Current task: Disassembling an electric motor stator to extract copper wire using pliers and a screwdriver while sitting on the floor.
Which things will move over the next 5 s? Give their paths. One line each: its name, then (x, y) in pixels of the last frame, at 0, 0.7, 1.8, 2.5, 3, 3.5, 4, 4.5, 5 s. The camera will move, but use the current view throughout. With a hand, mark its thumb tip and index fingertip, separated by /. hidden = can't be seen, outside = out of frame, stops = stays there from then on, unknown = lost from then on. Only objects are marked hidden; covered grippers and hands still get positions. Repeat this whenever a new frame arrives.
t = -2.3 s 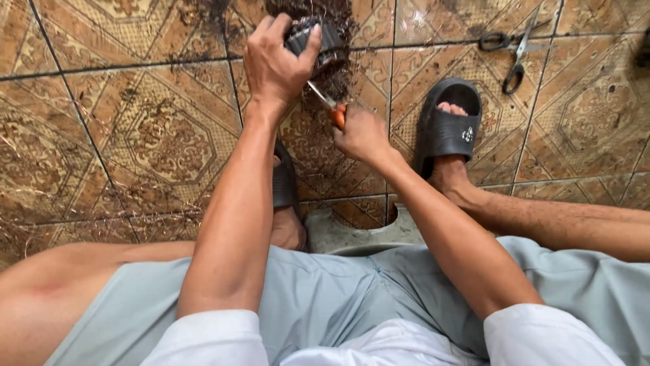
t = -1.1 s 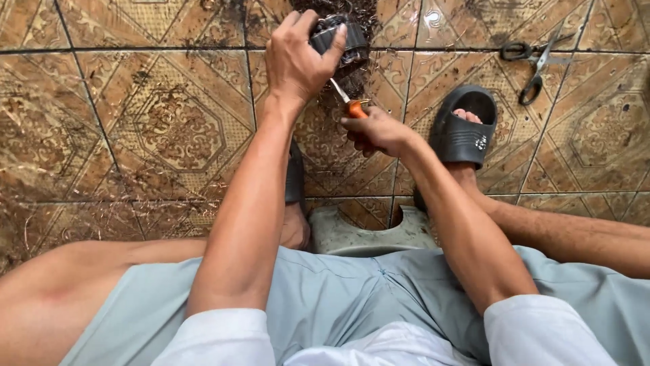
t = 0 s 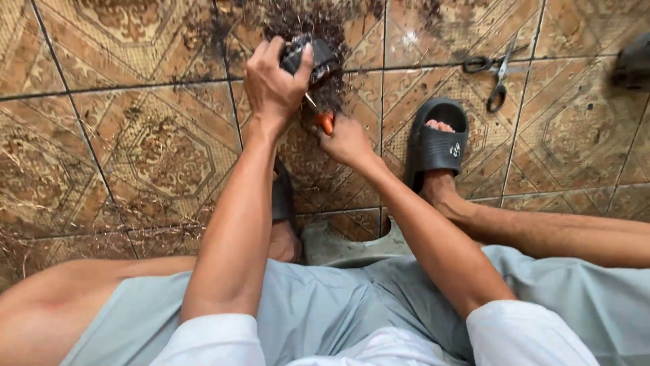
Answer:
orange-handled needle-nose pliers: (323, 119) (340, 117) (327, 111) (330, 117) (332, 122) (346, 162) (378, 150) (345, 121) (346, 118)
right hand: (322, 126)/(333, 133) (343, 138)/(343, 133) (342, 125)/(345, 127) (328, 108)/(325, 128) (331, 138)/(342, 131) (342, 167)/(356, 178) (373, 161)/(392, 170) (341, 120)/(345, 137) (343, 113)/(350, 134)

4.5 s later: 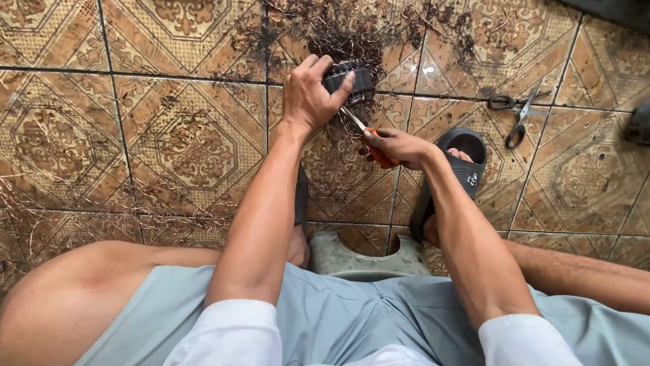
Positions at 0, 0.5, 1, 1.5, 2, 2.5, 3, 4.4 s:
dark motor stator with copper windings: (348, 82) (349, 82) (347, 84) (354, 77) (353, 83) (356, 87) (354, 95) (358, 90)
orange-handled needle-nose pliers: (371, 136) (372, 133) (341, 139) (351, 160) (358, 132) (345, 132) (343, 145) (343, 146)
left hand: (352, 72)/(333, 74) (352, 70)/(333, 72) (361, 75)/(338, 71) (358, 62)/(335, 71) (354, 71)/(336, 71) (361, 74)/(339, 78) (356, 83)/(337, 83) (359, 93)/(337, 77)
right hand: (367, 135)/(369, 151) (371, 128)/(374, 149) (349, 147)/(349, 146) (347, 172)/(354, 169) (355, 126)/(352, 137) (341, 136)/(342, 140) (351, 130)/(337, 135) (336, 153)/(338, 160)

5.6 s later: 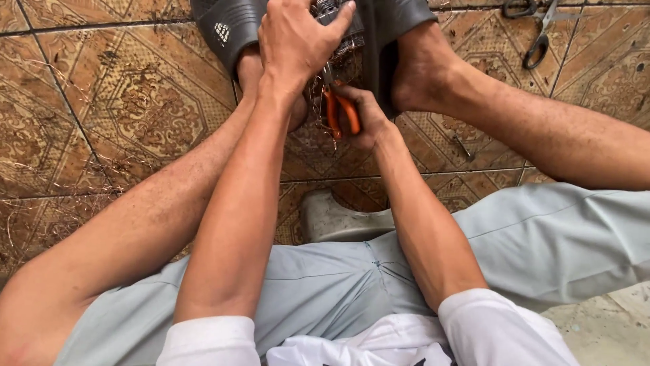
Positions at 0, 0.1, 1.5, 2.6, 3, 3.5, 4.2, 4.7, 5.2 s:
orange-handled needle-nose pliers: (336, 102) (337, 100) (337, 98) (344, 93) (345, 106) (345, 103) (359, 117) (372, 124) (362, 101)
left hand: (347, 6)/outside (347, 4)/(320, 0) outside/(317, 2) outside outside/(315, 16) outside/(313, 17) (332, 3)/(313, 24) outside/(318, 13) outside
right hand: (339, 88)/(328, 96) (338, 86)/(328, 95) (329, 100)/(343, 102) (339, 111)/(355, 98) (356, 84)/(337, 110) (354, 76)/(338, 106) (349, 123)/(361, 136) (370, 116)/(373, 136) (353, 105)/(355, 112)

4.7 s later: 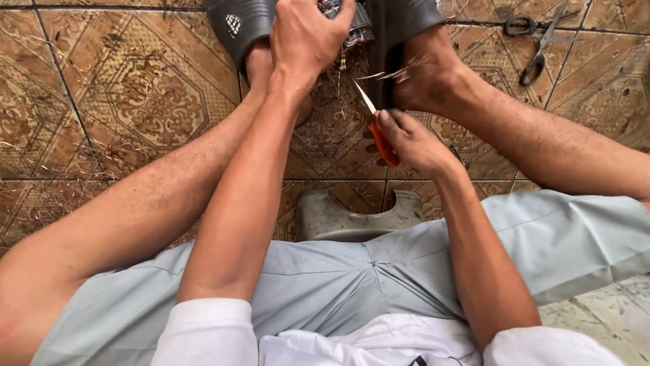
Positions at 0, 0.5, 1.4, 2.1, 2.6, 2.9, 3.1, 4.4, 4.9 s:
dark motor stator with copper windings: (346, 22) (347, 21) (353, 0) (356, 11) (358, 20) (352, 14) stops
orange-handled needle-nose pliers: (379, 124) (368, 102) (356, 96) (359, 94) (347, 80) (339, 69) (335, 98) (344, 110) (342, 105)
left hand: outside/(332, 12) outside outside outside (365, 1)/outside outside outside outside outside
right hand: (378, 115)/(379, 136) (360, 105)/(361, 113) (349, 115)/(360, 115) (363, 81)/(349, 95) (351, 65)/(337, 80) (329, 76)/(333, 74) (333, 124)/(343, 105) (349, 100)/(336, 113) (351, 93)/(339, 105)

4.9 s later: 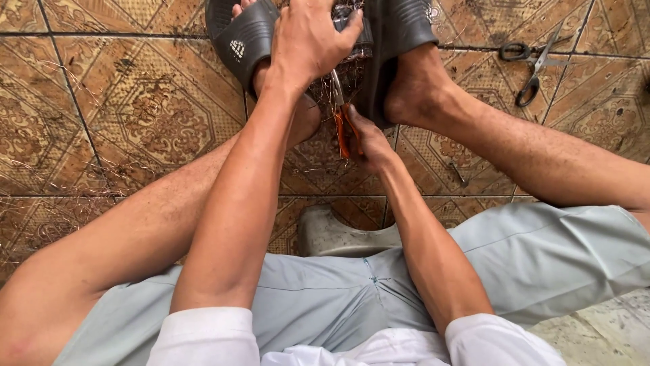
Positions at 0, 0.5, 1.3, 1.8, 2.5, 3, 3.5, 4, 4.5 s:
dark motor stator with copper windings: (348, 32) (350, 25) (352, 20) (343, 15) (343, 13) (349, 19) (343, 16) (342, 16) (343, 29)
orange-handled needle-nose pliers: (342, 118) (349, 118) (345, 134) (376, 132) (343, 95) (348, 104) (349, 112) (351, 106) (354, 120)
left hand: (355, 12)/outside (354, 5)/(338, 5) (357, 3)/(334, 23) outside outside outside/(329, 14) outside/(328, 6) outside/(328, 6) (343, 3)/(329, 20)
right hand: (351, 106)/(340, 119) (348, 119)/(340, 129) (342, 143)/(348, 149) (377, 123)/(361, 137) (343, 102)/(353, 107) (358, 88)/(341, 101) (346, 119)/(354, 126) (359, 92)/(347, 109) (361, 102)/(345, 119)

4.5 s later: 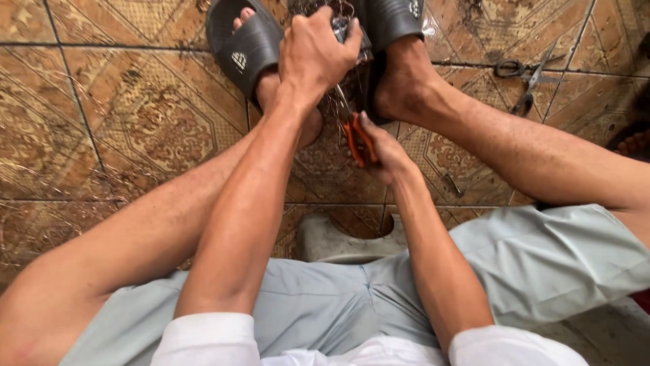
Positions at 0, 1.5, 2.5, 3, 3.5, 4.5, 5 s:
dark motor stator with copper windings: (348, 41) (352, 39) (346, 19) (347, 33) (346, 25) (341, 27) (346, 34)
orange-handled needle-nose pliers: (354, 127) (362, 123) (323, 143) (385, 192) (440, 166) (335, 113) (362, 163)
left hand: (349, 17)/(334, 31) (353, 15)/(340, 22) (352, 8)/(334, 25) (346, 7)/(331, 26) (347, 7)/(336, 31) (340, 14)/(325, 34) (338, 4)/(325, 21)
right hand: (362, 110)/(346, 127) (356, 129)/(364, 136) (322, 153)/(327, 148) (382, 205)/(387, 201) (455, 175)/(439, 179) (331, 128)/(334, 126) (361, 169)/(363, 176)

